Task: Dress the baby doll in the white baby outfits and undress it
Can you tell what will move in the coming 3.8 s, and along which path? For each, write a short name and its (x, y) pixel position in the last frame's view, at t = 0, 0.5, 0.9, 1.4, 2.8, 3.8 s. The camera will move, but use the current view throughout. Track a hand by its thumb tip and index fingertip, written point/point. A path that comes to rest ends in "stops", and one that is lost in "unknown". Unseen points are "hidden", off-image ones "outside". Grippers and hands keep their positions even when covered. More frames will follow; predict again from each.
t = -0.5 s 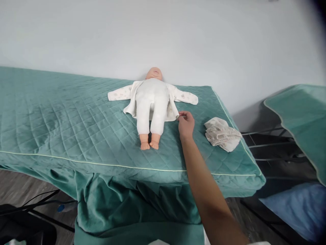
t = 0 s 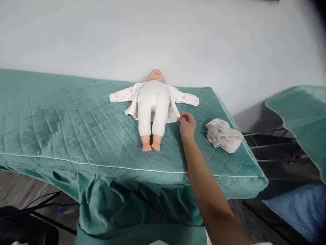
white patterned baby pants: (224, 135) (224, 135) (219, 131) (204, 141) hidden (119, 190)
right hand: (181, 119)/(179, 115) (197, 144)/(193, 136) (228, 138)/(229, 129) (201, 144)/(202, 144) unknown

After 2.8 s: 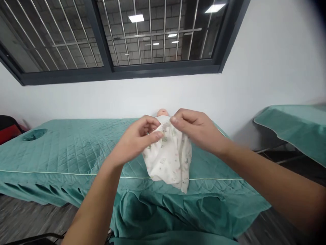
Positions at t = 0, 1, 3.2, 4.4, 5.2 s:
white patterned baby pants: (168, 155) (166, 160) (171, 170) (167, 149) (163, 146)
left hand: (165, 132)/(161, 130) (166, 129)/(168, 136) (175, 155)/(173, 154) (166, 135)/(164, 134) (160, 137)/(158, 137)
right hand: (168, 118)/(178, 130) (163, 152)/(164, 149) unknown

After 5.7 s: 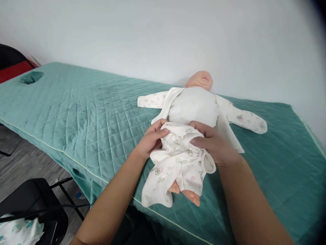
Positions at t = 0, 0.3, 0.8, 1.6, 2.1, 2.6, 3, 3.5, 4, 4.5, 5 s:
white patterned baby pants: (177, 161) (174, 169) (175, 160) (179, 159) (178, 166) (183, 195) (175, 191) (177, 183) (175, 169) (178, 159) (182, 158)
left hand: (172, 129)/(167, 129) (166, 123)/(168, 131) (173, 138)/(174, 126) (178, 150)/(179, 133) (172, 148)/(175, 145) (174, 202)/(176, 181) (156, 200)/(155, 195) (157, 172)/(159, 172) (157, 137)/(163, 135) (165, 125)/(168, 121) (163, 129)/(169, 122)
right hand: (187, 141)/(190, 137) (171, 156)/(171, 151) (178, 142)/(173, 138) (183, 140)/(178, 131) (174, 148)/(174, 143) (182, 156)/(179, 156) (178, 161)/(180, 161) (177, 159)/(178, 160) (176, 162)/(178, 157) (182, 144)/(182, 144) (201, 136)/(195, 134)

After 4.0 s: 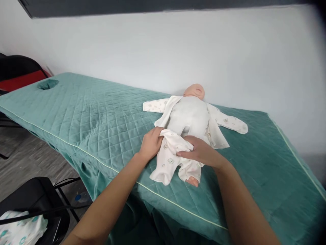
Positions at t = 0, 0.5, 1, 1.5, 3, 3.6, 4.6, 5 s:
white patterned baby pants: (175, 158) (177, 151) (180, 150) (181, 151) (181, 151) (182, 154) (180, 154) (182, 150)
left hand: (160, 134)/(165, 132) (167, 125)/(168, 122) (165, 128)/(169, 123) (162, 115)/(161, 114) (167, 117)/(166, 115) (172, 131)/(170, 130) (175, 133)/(173, 131) (174, 124)/(171, 124)
right hand: (176, 151)/(177, 149) (180, 139)/(181, 139) (194, 130)/(190, 131) (224, 129)/(224, 126) unknown

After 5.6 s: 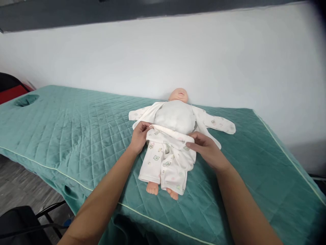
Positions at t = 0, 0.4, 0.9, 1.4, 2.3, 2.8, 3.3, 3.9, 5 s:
white patterned baby pants: (168, 157) (169, 156) (169, 158) (168, 156) (167, 156) (169, 156) (169, 159) (180, 159) (177, 162)
baby doll: (175, 122) (175, 122) (175, 122) (175, 122) (175, 122) (175, 122) (175, 122) (178, 118) (172, 114)
left hand: (155, 125)/(151, 126) (155, 126)/(152, 127) (158, 134)/(156, 128) (157, 131)/(158, 128) (157, 132)/(158, 127) (156, 131)/(158, 128) (160, 134)/(164, 131) (161, 129)/(168, 123) (169, 132)/(165, 129)
right hand: (186, 142)/(190, 144) (191, 131)/(196, 133) (189, 138)/(190, 136) (190, 129)/(192, 136) (187, 147)/(190, 147) (191, 137)/(194, 136) (190, 141)/(191, 133) (193, 132)/(195, 131) (196, 133)/(196, 131)

